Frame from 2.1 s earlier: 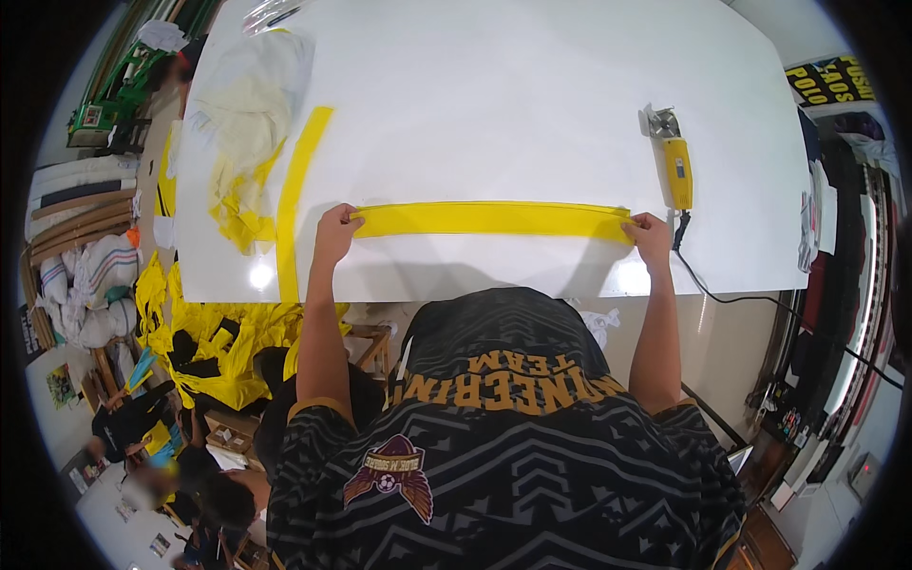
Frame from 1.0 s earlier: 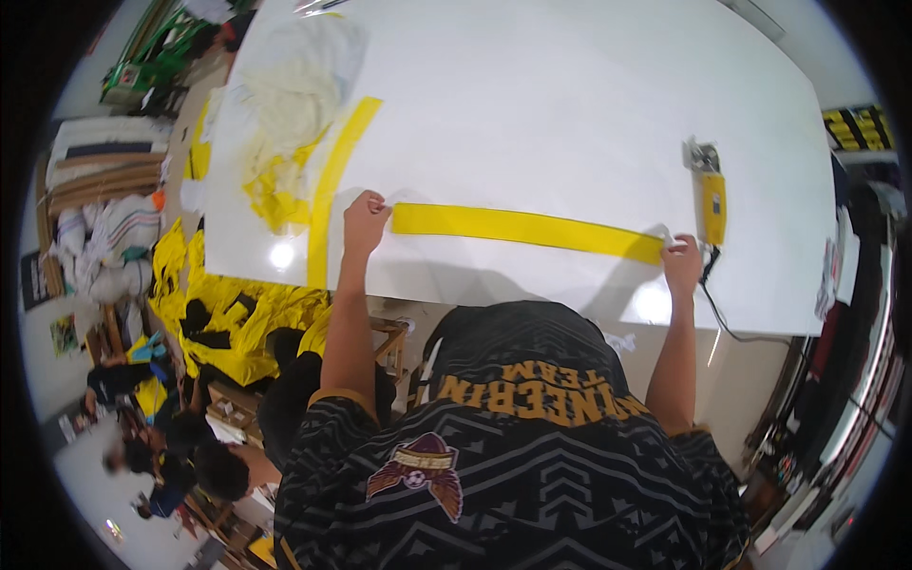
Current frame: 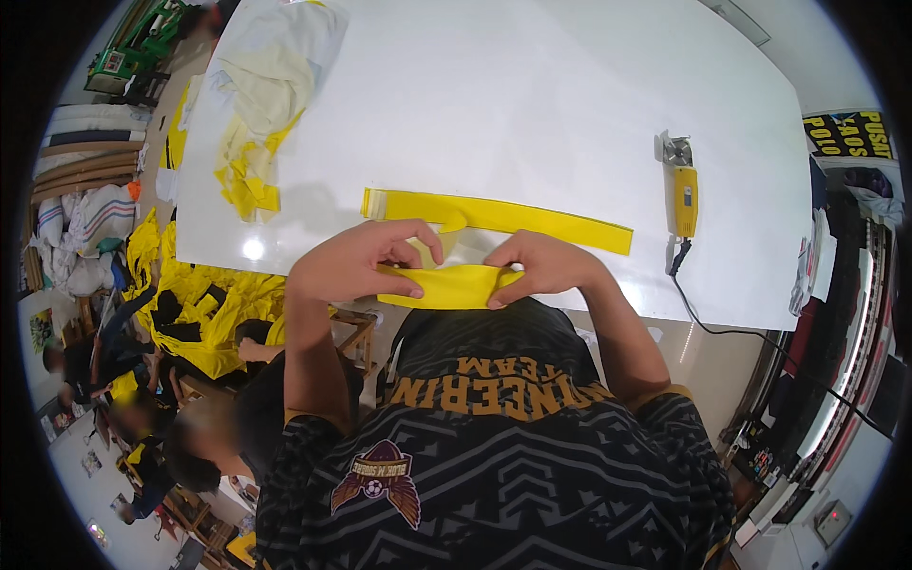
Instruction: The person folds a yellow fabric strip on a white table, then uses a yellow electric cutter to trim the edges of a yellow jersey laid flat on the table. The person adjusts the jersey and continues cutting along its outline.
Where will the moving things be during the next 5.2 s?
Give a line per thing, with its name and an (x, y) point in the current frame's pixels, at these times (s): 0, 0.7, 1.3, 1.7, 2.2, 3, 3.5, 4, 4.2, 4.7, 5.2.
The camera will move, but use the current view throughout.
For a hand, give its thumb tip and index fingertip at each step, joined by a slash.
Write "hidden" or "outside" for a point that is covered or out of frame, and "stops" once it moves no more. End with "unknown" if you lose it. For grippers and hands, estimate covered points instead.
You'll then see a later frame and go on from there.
yellow fabric strip: (449, 286) (492, 257) (491, 247) (498, 248) (497, 231) (500, 218) (502, 216) (487, 216) stops
yellow fabric strip: hidden hidden hidden hidden hidden hidden hidden hidden hidden (257, 169) (474, 248)
left hand: (422, 298)/(439, 263) (387, 248)/(392, 234) (383, 229)/(374, 218) (411, 241)/(390, 239) (355, 220)/(356, 216) (356, 202)/(355, 200) (355, 206)/(353, 200) (272, 185)/(259, 183) (279, 177)/(273, 180) (275, 154)/(273, 157) (479, 215)/(480, 200)
right hand: (492, 307)/(483, 287) (601, 264)/(600, 256) (587, 257)/(591, 241) (597, 272)/(599, 257) (627, 257)/(629, 255) (624, 243)/(626, 242) (630, 243)/(633, 238) (626, 229)/(631, 227) (615, 217)/(620, 215) (580, 206)/(582, 201) (494, 230)/(480, 169)

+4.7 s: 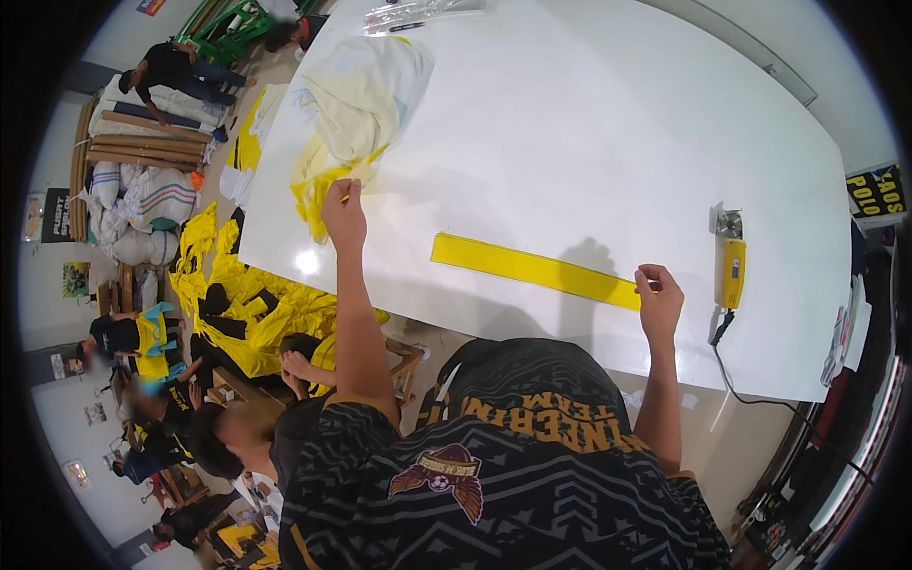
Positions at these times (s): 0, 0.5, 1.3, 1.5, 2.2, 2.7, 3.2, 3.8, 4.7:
yellow fabric strip: (339, 192) (546, 304) (573, 272) (556, 295) (559, 284) stops
left hand: (358, 182)/(356, 183) (558, 278)/(559, 265) (456, 255)/(465, 246) (458, 288)/(461, 285) (446, 252)/(439, 249) (450, 246)/(441, 242) (434, 247)/(428, 234) (429, 246)/(423, 234) (538, 227)/(532, 223)
right hand: (638, 274)/(640, 269) (567, 293)/(563, 237) (694, 306)/(689, 295) (680, 311)/(677, 304) (666, 308)/(665, 308) (664, 307)/(664, 308) (670, 309)/(675, 309) (676, 316)/(684, 310) (598, 268)/(608, 235)

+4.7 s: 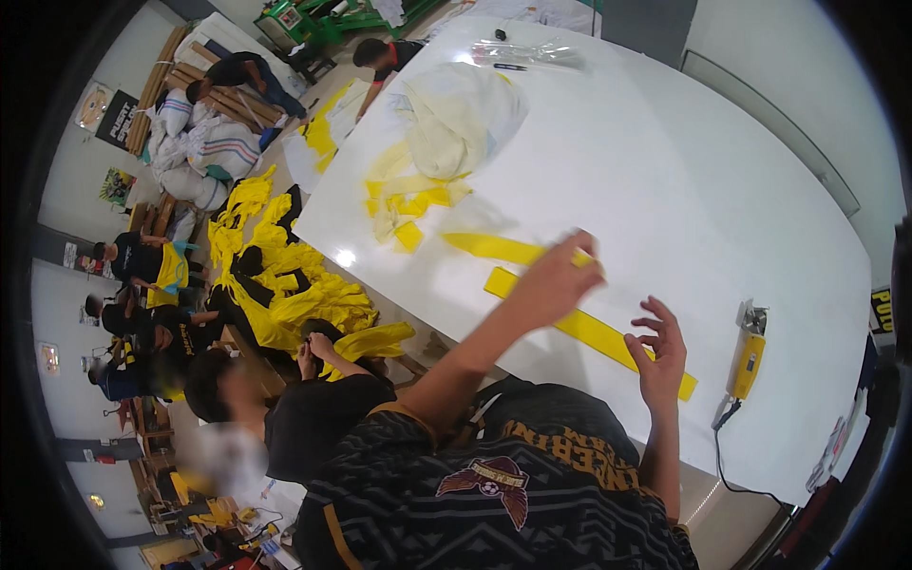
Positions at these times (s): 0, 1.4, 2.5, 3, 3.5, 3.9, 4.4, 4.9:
yellow fabric strip: (510, 251) (629, 350) (593, 337) stops
yellow fabric strip: hidden hidden hidden hidden hidden hidden (418, 233) (469, 207)
left hand: (594, 282)/(590, 277) (618, 352)/(609, 350) (493, 275)/(490, 272) (491, 275)/(488, 272) (488, 275)/(485, 265) (488, 273)/(487, 260) (430, 242)/(424, 237) (471, 187)/(469, 183)
right hand: (636, 331)/(651, 304) (679, 348)/(687, 336) (682, 389)/(701, 376) (683, 383)/(701, 370) (684, 388)/(702, 373) (692, 391)/(709, 378) (688, 369)/(706, 355) (615, 289)/(621, 257)

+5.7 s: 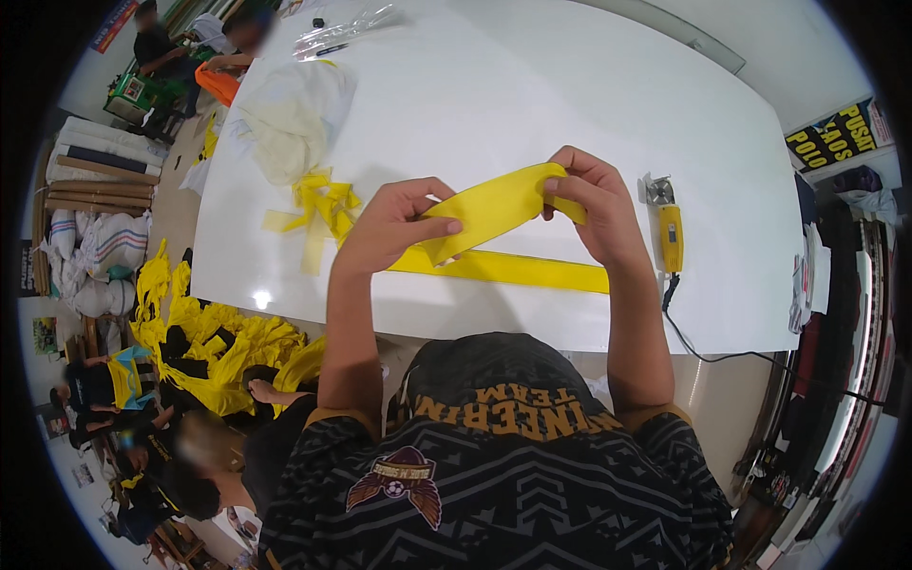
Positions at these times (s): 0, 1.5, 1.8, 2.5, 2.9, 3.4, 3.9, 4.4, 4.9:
yellow fabric strip: (487, 211) (485, 260) (490, 256) (484, 261) stops
yellow fabric strip: hidden hidden hidden hidden (323, 249) (305, 275) (388, 295) (460, 312) (448, 277)
left hand: (458, 224)/(462, 213) (386, 259)/(374, 253) (383, 258)/(370, 253) (362, 253)/(353, 253) (328, 251)/(321, 253) (297, 284)/(290, 276) (257, 297)/(241, 258) (364, 306)/(367, 283) (346, 282)/(341, 247)
right hand: (546, 183)/(545, 183) (613, 281)/(617, 281) (613, 282)/(620, 280) (630, 281)/(640, 272) (617, 261)/(625, 252) (503, 224)/(484, 174) (536, 334)/(537, 331) (589, 337)/(592, 337) (547, 313)/(549, 314)

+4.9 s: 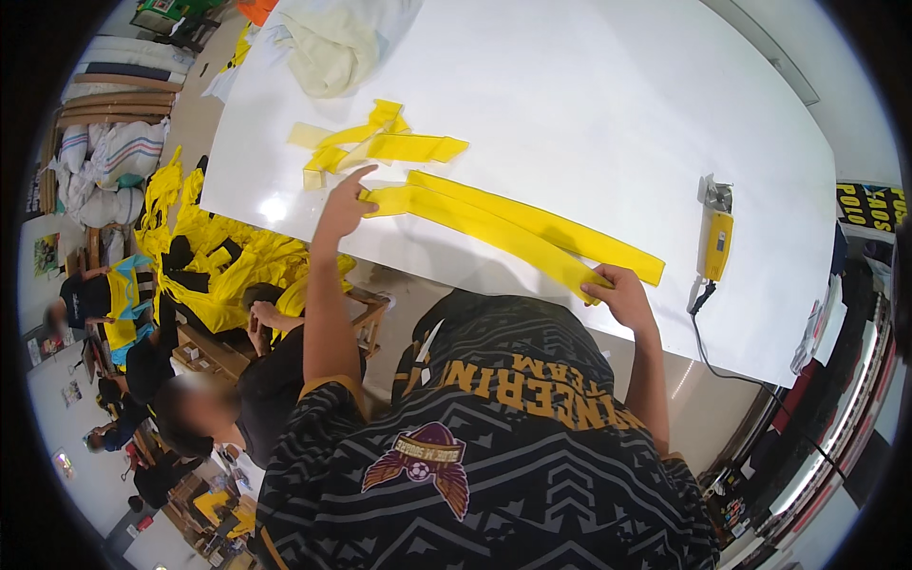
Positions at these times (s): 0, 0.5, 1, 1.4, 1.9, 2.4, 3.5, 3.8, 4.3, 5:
yellow fabric strip: (492, 228) (536, 228) (536, 227) (534, 226) (537, 228) (541, 226) (534, 215) stops
yellow fabric strip: (392, 147) (392, 147) (392, 147) (392, 147) (392, 147) (392, 147) (463, 213) (456, 235) (479, 246) (492, 238)
left hand: (374, 212)/(373, 172) (408, 197)/(405, 183) (411, 189)/(406, 178) (410, 191)/(404, 177) (408, 189)/(401, 179) (406, 185)/(400, 180) (446, 227)/(452, 196) (429, 246)/(438, 224) (408, 236)/(415, 219) (378, 199)/(390, 190)
right hand: (585, 288)/(586, 289) (650, 278)/(650, 277) (646, 268)/(651, 266) (645, 269)/(653, 264) (657, 276)/(659, 274) (662, 274)/(664, 274) (475, 236)/(475, 206) (521, 259)/(517, 245) (590, 278)/(591, 263) (634, 291)/(637, 286)

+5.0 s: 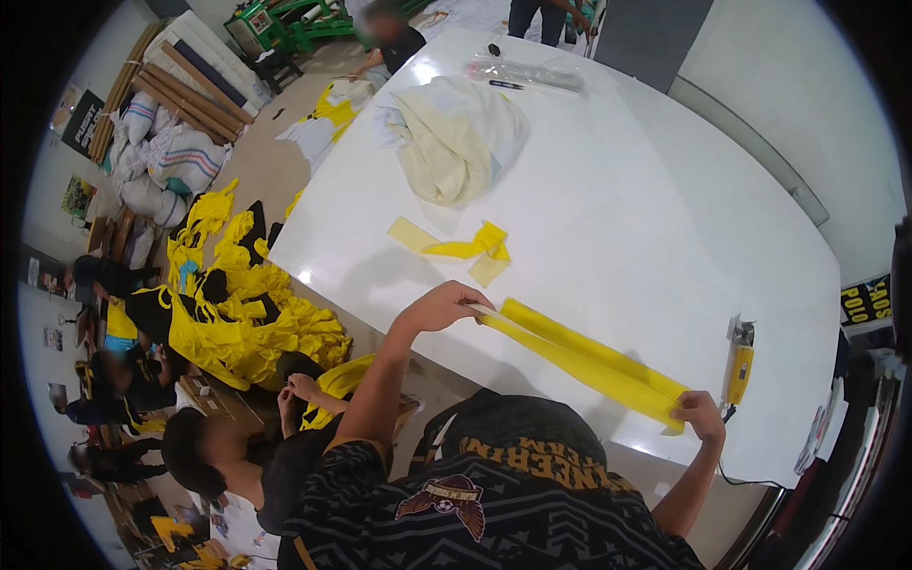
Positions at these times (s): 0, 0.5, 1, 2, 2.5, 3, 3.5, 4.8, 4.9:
yellow fabric strip: (591, 369) (594, 361) (603, 354) (611, 353) (615, 354) (615, 354) (615, 354) hidden hidden
yellow fabric strip: (482, 242) (482, 242) (482, 242) (482, 242) (476, 242) (518, 307) (546, 312) (597, 364) (600, 364)
left hand: (480, 316)/(490, 310) (491, 311)/(486, 308) (497, 311)/(490, 301) (495, 307)/(492, 301) (484, 278)/(479, 274) (533, 301)/(527, 295) (518, 330)/(518, 328) (497, 312)/(492, 304) (497, 310)/(493, 303)
right hand: (672, 415)/(674, 410) (673, 406)/(673, 407) (682, 395)/(687, 396) (694, 401)/(703, 398) (653, 349)/(661, 338) (534, 304)/(534, 292) (609, 291)/(616, 286) (692, 407)/(705, 403) (692, 407)/(705, 402)

